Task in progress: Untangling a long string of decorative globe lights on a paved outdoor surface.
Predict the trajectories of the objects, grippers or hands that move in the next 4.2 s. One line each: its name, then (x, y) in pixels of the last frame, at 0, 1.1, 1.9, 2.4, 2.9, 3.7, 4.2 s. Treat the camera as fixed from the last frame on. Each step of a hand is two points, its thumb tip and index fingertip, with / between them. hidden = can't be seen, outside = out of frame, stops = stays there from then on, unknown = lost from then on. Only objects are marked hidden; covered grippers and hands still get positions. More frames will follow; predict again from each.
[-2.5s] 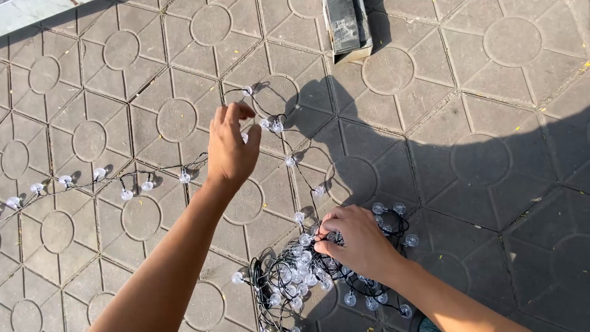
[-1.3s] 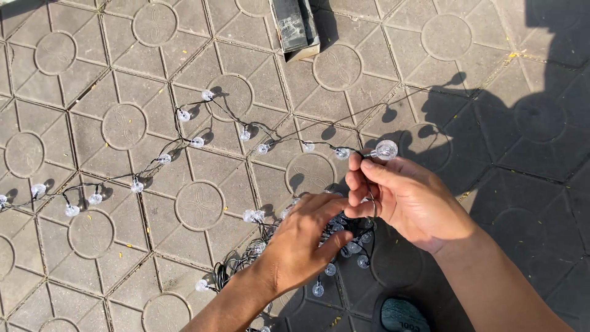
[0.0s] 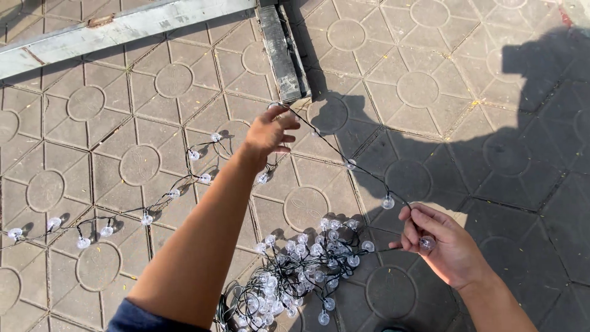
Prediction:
string of clear globe lights on dark wire: (300, 267) (402, 244) (434, 255) (432, 266) (421, 267) (421, 261) (411, 274)
right hand: (414, 212)/(401, 218) (563, 168)/(533, 154) (512, 227)/(460, 219) (454, 242)/(442, 244) (447, 248)/(440, 266) (500, 244)/(480, 249) (523, 234)/(508, 241)

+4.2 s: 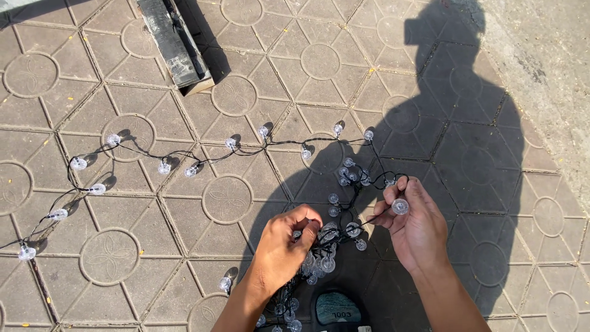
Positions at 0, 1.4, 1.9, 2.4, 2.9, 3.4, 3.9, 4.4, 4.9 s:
string of clear globe lights on dark wire: (326, 240) (309, 239) (306, 222) (294, 224) (289, 219) (305, 225) (312, 236) (308, 228) (279, 271)
left hand: (317, 224)/(319, 232) (305, 216)/(311, 221) (284, 204)/(291, 213) (255, 213)/(241, 230) (272, 219)/(246, 220) (285, 215)/(287, 215) (305, 236)/(299, 211) (260, 286)/(277, 266) outside
right hand: (411, 182)/(401, 191) (329, 221)/(359, 162) (371, 200)/(397, 147) (383, 187)/(403, 173) (318, 192)/(314, 171) (301, 190)/(304, 203) (320, 203)/(330, 220) (342, 200)/(346, 212) (309, 295)/(304, 296)

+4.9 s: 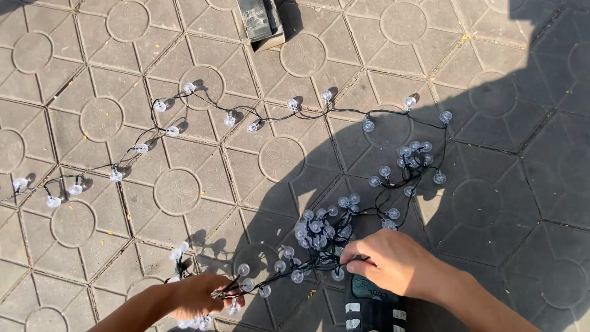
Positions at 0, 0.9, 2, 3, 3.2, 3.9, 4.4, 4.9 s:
string of clear globe lights on dark wire: (323, 236) (312, 270) (324, 238) (307, 240) (306, 233) (309, 243) (307, 237) (302, 241)
left hand: (226, 302)/(239, 298) (289, 307)/(280, 302) (310, 225)/(315, 228) (301, 197)/(302, 200) (304, 200)/(298, 192) (317, 213)/(318, 215) (311, 199)/(314, 193) (309, 222)/(306, 208)
right hand: (352, 265)/(345, 264) (390, 294)/(386, 264) (338, 220)/(338, 212) (345, 228)/(345, 229) (346, 223)/(343, 222) (342, 227)/(338, 223) (329, 216)/(326, 211) (331, 215)/(326, 213)

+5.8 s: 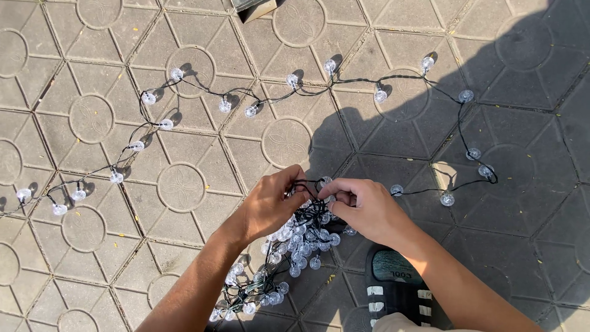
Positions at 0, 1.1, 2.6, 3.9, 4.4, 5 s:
string of clear globe lights on dark wire: (301, 235) (301, 241) (315, 239) (320, 245) (319, 249) (312, 243)
left hand: (305, 198)/(307, 196) (306, 207)/(306, 206) (312, 207)/(310, 208) (321, 220)/(325, 215) (322, 220)/(324, 217) (314, 194)/(315, 184)
right hand: (335, 205)/(323, 197) (326, 215)/(320, 199) (334, 209)/(330, 210) (340, 203)/(331, 206) (337, 213)/(337, 215) (330, 209)/(322, 197)

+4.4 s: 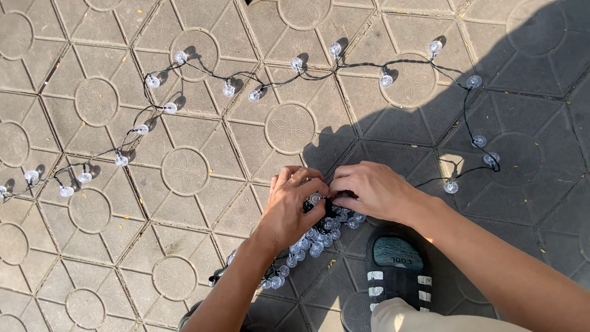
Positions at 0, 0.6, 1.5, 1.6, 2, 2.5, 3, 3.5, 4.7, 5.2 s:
string of clear globe lights on dark wire: (319, 232) (312, 226) (306, 230) (306, 230) (303, 232) (306, 232) (311, 232) (311, 230) (316, 222) (314, 222)
left hand: (322, 204)/(325, 201) (314, 177)/(316, 168) (307, 198)/(312, 186) (308, 203)/(316, 187) (322, 205)/(319, 194) (322, 200)/(321, 196) (322, 195)/(321, 195) (330, 203)/(327, 190) (328, 185)/(317, 183) (319, 178)/(319, 179)
right hand: (337, 198)/(338, 200) (330, 193)/(323, 181) (332, 193)/(334, 195) (333, 192)/(333, 196) (337, 189)/(338, 195) (335, 196)/(337, 196) (335, 185)/(329, 192) (343, 173)/(339, 186) (343, 180)/(340, 186) (333, 170)/(332, 174)

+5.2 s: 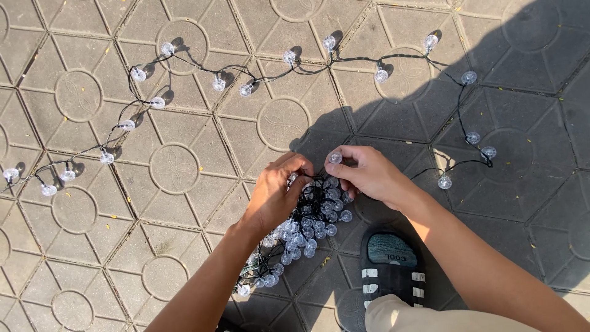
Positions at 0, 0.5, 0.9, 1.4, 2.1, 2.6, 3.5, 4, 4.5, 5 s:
string of clear globe lights on dark wire: (308, 221) (307, 196) (307, 161) (293, 179) (294, 162) (328, 159) (235, 248) (261, 245) (226, 256) (230, 265)
left hand: (313, 177)/(313, 178) (311, 155)/(310, 155) (303, 135)/(319, 110) (289, 134)/(287, 151) (272, 132)/(278, 122) (313, 188)/(291, 119) (192, 287)/(186, 263) (246, 241)/(253, 223) (264, 250)/(265, 255) (232, 241)/(242, 247)
right hand: (327, 168)/(327, 172) (339, 160)/(334, 162) (342, 117)/(343, 114) (360, 130)/(354, 121) (347, 150)/(359, 158) (421, 169)/(422, 180) (333, 223)/(333, 236) (352, 223)/(346, 224) (307, 222)/(303, 227) (268, 240)/(274, 242)

